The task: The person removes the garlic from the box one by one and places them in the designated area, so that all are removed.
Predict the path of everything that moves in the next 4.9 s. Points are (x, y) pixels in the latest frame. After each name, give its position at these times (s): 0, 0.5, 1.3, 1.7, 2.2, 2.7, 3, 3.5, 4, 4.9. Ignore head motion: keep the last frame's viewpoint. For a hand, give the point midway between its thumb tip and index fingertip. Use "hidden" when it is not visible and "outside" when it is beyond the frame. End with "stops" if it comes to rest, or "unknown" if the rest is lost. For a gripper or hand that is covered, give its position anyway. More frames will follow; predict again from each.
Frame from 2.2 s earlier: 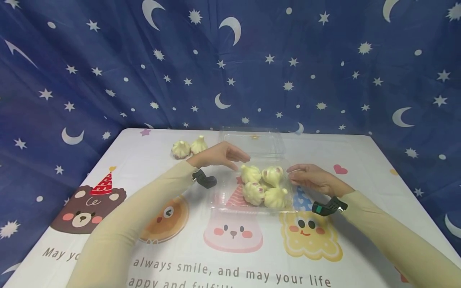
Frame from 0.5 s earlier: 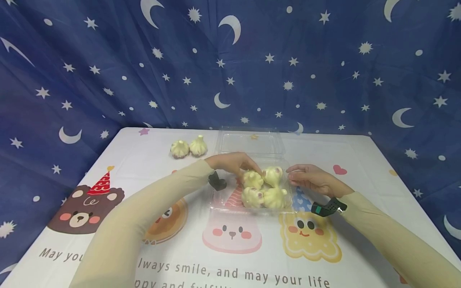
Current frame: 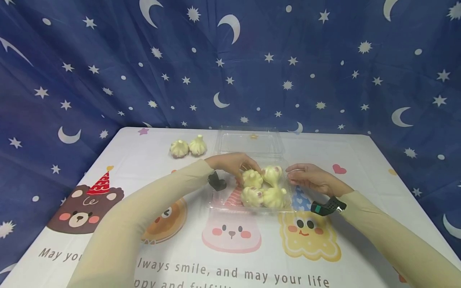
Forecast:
garlic bulb: (252, 178) (252, 178) (246, 164) (228, 150) (188, 130) (161, 130) (155, 137) (156, 146) (159, 149) (158, 152)
left hand: (251, 179) (250, 179) (244, 164) (226, 150) (185, 130) (159, 131) (152, 138) (154, 146) (156, 149) (148, 144)

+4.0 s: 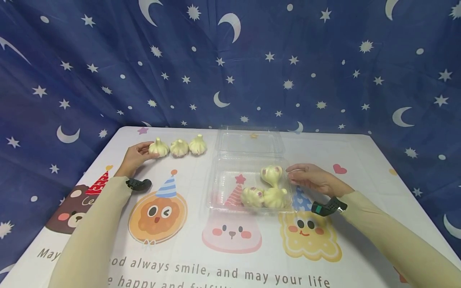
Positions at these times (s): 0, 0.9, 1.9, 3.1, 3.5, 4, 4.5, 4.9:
garlic bulb: (252, 197) (252, 197) (252, 197) (252, 198) (252, 198) (251, 196) (250, 195) (249, 173)
left hand: (156, 148) (148, 144) (209, 152) (256, 191) (256, 190) (252, 194) (249, 198) (249, 173)

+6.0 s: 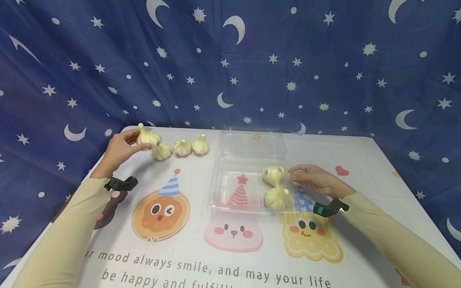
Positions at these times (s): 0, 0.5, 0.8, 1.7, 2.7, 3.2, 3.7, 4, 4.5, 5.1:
garlic bulb: (148, 138) (138, 147) (138, 152) (140, 156) stops
left hand: (147, 136) (137, 146) (137, 149) (138, 153) (153, 140) (203, 151) (255, 170) (267, 179) (275, 192) (274, 199)

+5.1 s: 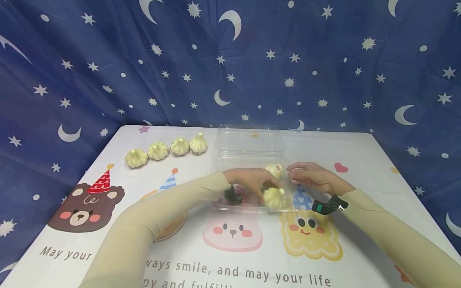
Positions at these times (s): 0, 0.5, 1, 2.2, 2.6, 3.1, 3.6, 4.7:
garlic bulb: (274, 198) (273, 195) (262, 169) (167, 158) (170, 163) stops
left hand: (272, 197) (272, 194) (260, 170) (164, 159) (168, 163) (168, 165) (169, 165) (222, 152)

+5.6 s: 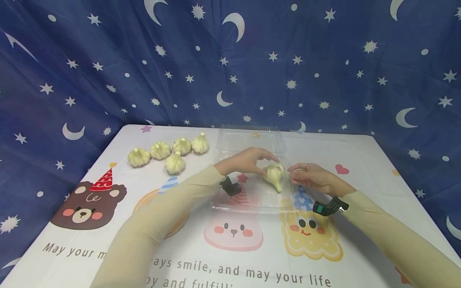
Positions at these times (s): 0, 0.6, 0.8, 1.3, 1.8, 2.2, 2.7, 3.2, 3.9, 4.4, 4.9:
garlic bulb: (274, 176) (275, 177) (273, 178) (269, 178) (272, 182) (273, 184) (274, 180) (263, 166) (198, 146) (162, 151) (153, 161)
left hand: (272, 168) (275, 175) (273, 174) (265, 173) (270, 180) (273, 183) (273, 179) (262, 165) (196, 146) (161, 150) (151, 160)

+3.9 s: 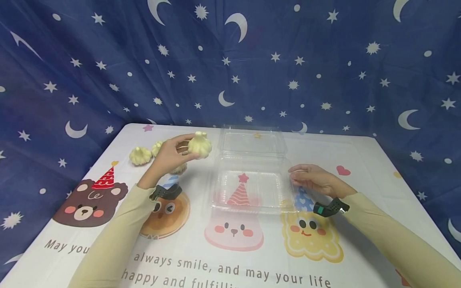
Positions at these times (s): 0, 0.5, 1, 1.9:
garlic bulb: (200, 146) (163, 150) (155, 160) (155, 167)
left hand: (198, 145) (162, 149) (152, 159) (153, 165)

